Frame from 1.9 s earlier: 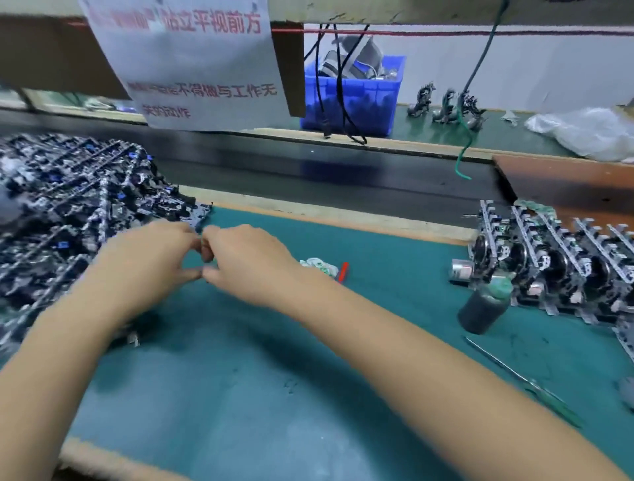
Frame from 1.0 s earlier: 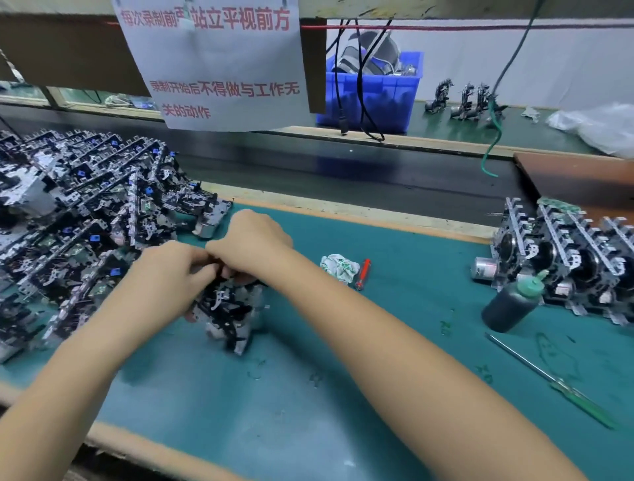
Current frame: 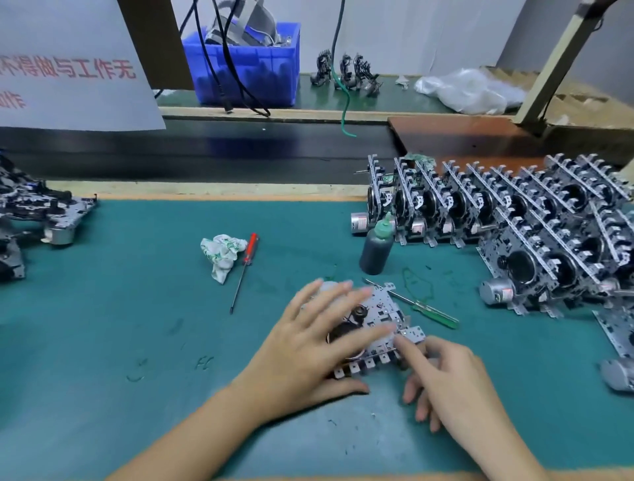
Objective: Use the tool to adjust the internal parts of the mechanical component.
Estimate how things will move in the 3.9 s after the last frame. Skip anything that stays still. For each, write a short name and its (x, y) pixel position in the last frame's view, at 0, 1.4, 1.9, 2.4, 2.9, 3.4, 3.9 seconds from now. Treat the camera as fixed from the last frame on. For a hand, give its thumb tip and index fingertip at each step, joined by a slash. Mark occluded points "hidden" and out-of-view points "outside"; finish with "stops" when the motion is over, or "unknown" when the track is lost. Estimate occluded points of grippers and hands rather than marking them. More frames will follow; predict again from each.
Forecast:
metal cassette mechanism: (369, 329) (366, 318) (369, 307) (351, 307) (348, 309) (349, 309) (362, 301)
lubricant bottle with green cap: (377, 247) (377, 251) (415, 226) (379, 268) (369, 273) (371, 272) (414, 246)
left hand: (376, 379)/(389, 314) (354, 356)/(366, 259) (359, 359)/(360, 253) (360, 347)/(348, 245) (359, 346)/(349, 248) (361, 346)/(351, 247) (355, 316)/(352, 250)
right hand: (392, 336)/(403, 372) (365, 261)/(380, 246) (409, 226)/(415, 213) (363, 252)/(367, 261) (354, 259)/(364, 271) (355, 258)/(362, 267) (409, 223)/(406, 231)

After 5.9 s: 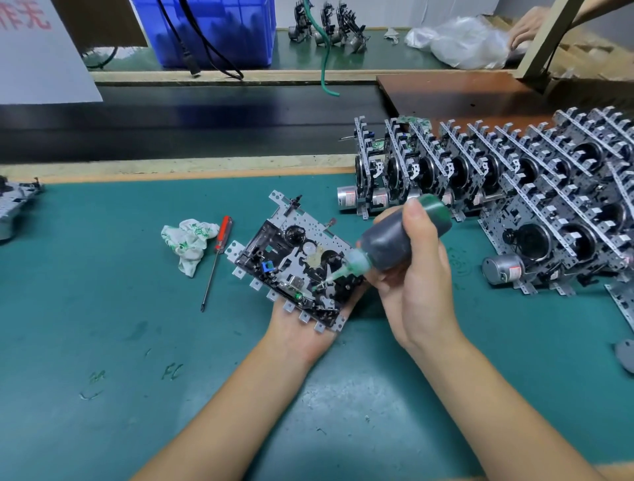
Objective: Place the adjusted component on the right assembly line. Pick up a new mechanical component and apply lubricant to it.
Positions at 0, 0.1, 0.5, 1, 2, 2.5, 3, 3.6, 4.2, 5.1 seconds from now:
metal cassette mechanism: hidden hidden (293, 256) (326, 293) (323, 287) (321, 295) (316, 273) (314, 278) (314, 278) (319, 280)
lubricant bottle with green cap: (396, 238) (413, 222) (370, 217) (304, 196) (297, 193) stops
green-handled screwdriver: (412, 290) (412, 290) (412, 290) (412, 290) (412, 290) (412, 290) (412, 290) (420, 313) (410, 325) (418, 333)
right hand: (402, 204)/(386, 217) (430, 191)/(393, 203) (355, 218)/(377, 190) (291, 206)/(303, 177) (326, 347)/(320, 263) (343, 353)/(315, 335) (373, 241)/(378, 247) (368, 251)/(367, 283) (346, 280)/(364, 321) (344, 281)/(388, 326)

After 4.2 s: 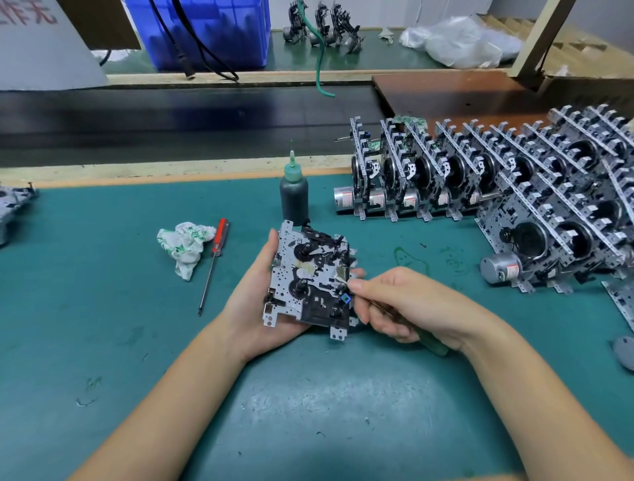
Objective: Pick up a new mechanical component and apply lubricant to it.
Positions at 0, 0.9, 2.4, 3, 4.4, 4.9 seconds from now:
metal cassette mechanism: (311, 280) (316, 282) (312, 296) (334, 297) (333, 287) (336, 290)
green-handled screwdriver: (408, 325) (416, 334) (386, 276) hidden (458, 281) (458, 281)
left hand: (283, 229)/(347, 255) (289, 229)/(340, 254) (290, 225)/(353, 267) (298, 243)/(259, 291) (330, 330)/(272, 334) (340, 357)/(274, 334)
right hand: (343, 281)/(362, 322) (341, 283)/(387, 327) (365, 279)/(351, 242) (364, 335)/(390, 303) (353, 321)/(396, 316) (352, 326)/(397, 316)

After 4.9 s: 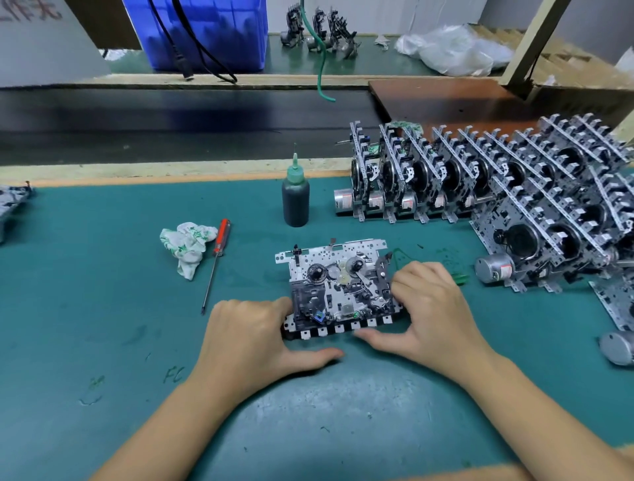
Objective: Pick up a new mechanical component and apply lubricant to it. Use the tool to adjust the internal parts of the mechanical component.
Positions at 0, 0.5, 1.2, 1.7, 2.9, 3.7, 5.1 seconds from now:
metal cassette mechanism: (339, 289) (332, 286) (337, 287) (339, 287) (336, 299) (350, 304) (360, 305)
left hand: (343, 353)/(279, 332) (333, 326)/(272, 336) (334, 347)/(274, 334) (338, 346)/(273, 331) (300, 299)/(267, 331) (344, 274)/(350, 254) (347, 272)/(356, 274)
right hand: (354, 324)/(397, 314) (354, 325)/(395, 316) (361, 316)/(398, 311) (362, 316)/(401, 314) (380, 294)/(402, 338) (358, 316)/(357, 265) (352, 318)/(362, 285)

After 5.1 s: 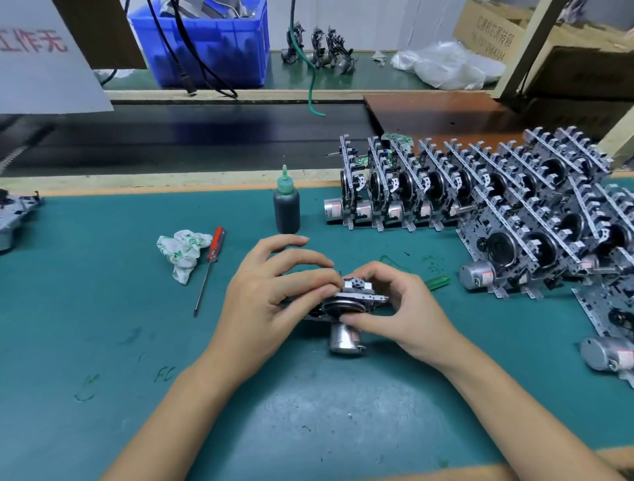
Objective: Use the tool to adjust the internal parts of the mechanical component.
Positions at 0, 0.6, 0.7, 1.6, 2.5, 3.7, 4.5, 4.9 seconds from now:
metal cassette mechanism: (342, 307) (343, 308) (342, 306) (341, 307) (335, 310) (445, 226) (463, 241) (462, 244)
left hand: (328, 276)/(338, 279) (329, 276)/(338, 275) (329, 277)/(338, 276) (333, 276)/(347, 270) (338, 279)/(351, 279) (460, 271)/(437, 267) (453, 269)/(444, 262) (423, 277)/(432, 268)
right hand: (335, 321)/(344, 289) (360, 323)/(365, 302) (355, 327)/(355, 298) (359, 316)/(356, 279) (380, 311)/(415, 336) (469, 213)/(494, 251) (473, 224)/(491, 245) (411, 238)/(430, 251)

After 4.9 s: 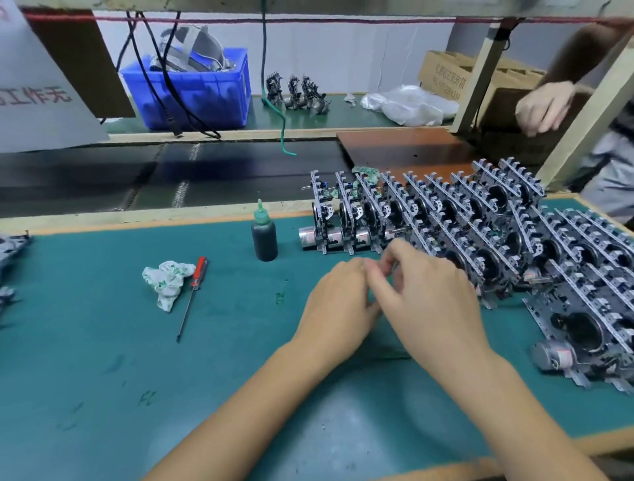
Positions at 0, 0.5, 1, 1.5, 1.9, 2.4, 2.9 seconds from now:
metal cassette mechanism: hidden hidden outside (143, 265) (320, 291) (323, 338) (323, 338)
left hand: (382, 293)/(391, 284) outside outside (122, 298)/(118, 241) (292, 298)/(326, 283) (313, 397)/(315, 290) (312, 386)/(319, 289)
right hand: (363, 258)/(382, 269) (52, 301)/(54, 288) outside (186, 265)/(155, 245) (352, 293)/(338, 270) (362, 300)/(343, 303) (361, 298)/(346, 299)

